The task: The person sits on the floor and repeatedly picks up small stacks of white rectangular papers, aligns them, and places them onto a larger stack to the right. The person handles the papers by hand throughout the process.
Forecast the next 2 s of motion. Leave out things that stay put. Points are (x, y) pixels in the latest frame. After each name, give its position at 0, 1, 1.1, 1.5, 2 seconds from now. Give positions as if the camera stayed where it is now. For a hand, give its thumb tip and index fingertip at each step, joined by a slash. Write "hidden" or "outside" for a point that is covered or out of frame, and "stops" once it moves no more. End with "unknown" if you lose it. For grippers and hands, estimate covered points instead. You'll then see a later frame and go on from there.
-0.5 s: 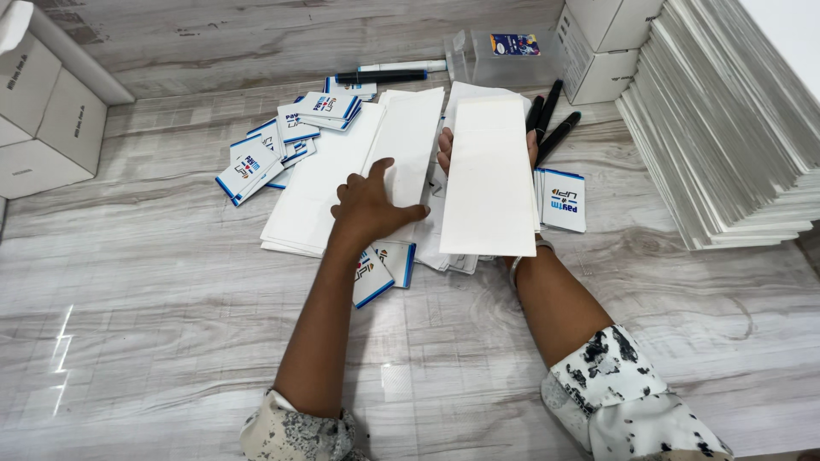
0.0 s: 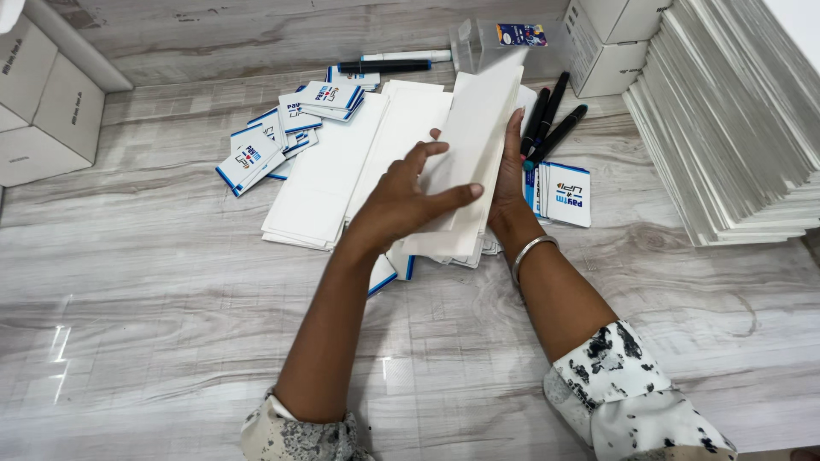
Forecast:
white rectangular paper: (461, 151) (479, 163) (479, 163) (478, 164) (468, 163)
white rectangular paper: (396, 149) (385, 148) (383, 148) (381, 147) (406, 122)
left hand: (479, 192)/(441, 149) (439, 210)/(399, 169) (438, 210)/(392, 164) (412, 206)/(378, 160) (402, 167)/(404, 121)

